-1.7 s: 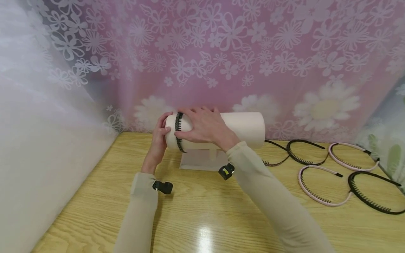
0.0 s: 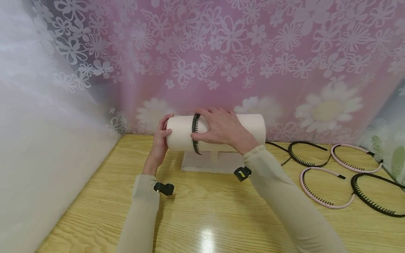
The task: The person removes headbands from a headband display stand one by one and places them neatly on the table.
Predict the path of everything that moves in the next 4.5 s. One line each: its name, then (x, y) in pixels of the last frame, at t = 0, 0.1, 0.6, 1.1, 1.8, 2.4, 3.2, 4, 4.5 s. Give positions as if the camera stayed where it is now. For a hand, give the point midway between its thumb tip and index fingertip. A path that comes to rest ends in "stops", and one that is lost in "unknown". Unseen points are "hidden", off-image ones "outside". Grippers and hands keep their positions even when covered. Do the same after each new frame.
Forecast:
black toothed headband: (195, 133) (196, 133) (199, 133) (200, 133) (204, 133) (207, 133) (213, 133) (218, 133) (221, 133)
right hand: (197, 123) (198, 123) (201, 123) (202, 123) (206, 123) (209, 124) (215, 124) (220, 124) (223, 124)

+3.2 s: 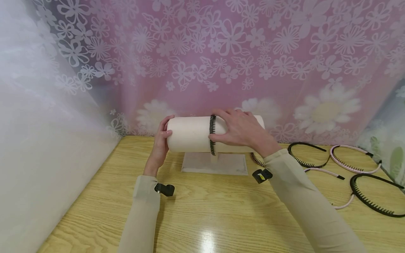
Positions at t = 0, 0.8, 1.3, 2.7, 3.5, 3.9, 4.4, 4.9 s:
black toothed headband: (213, 134) (217, 134) (220, 134) (229, 134) (231, 134) (234, 134) (239, 135) (243, 135)
right hand: (215, 124) (219, 125) (223, 125) (230, 124) (231, 125) (234, 125) (239, 126) (244, 127)

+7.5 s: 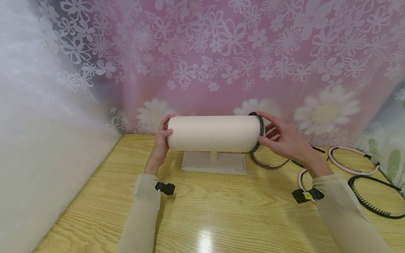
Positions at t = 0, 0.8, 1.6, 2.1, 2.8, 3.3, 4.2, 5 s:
black toothed headband: (261, 132) (264, 132) (266, 132) (268, 130) (274, 140) (279, 159) (273, 187) hidden
right hand: (261, 127) (265, 127) (271, 130) (274, 137) (282, 151) (285, 172) (280, 201) unknown

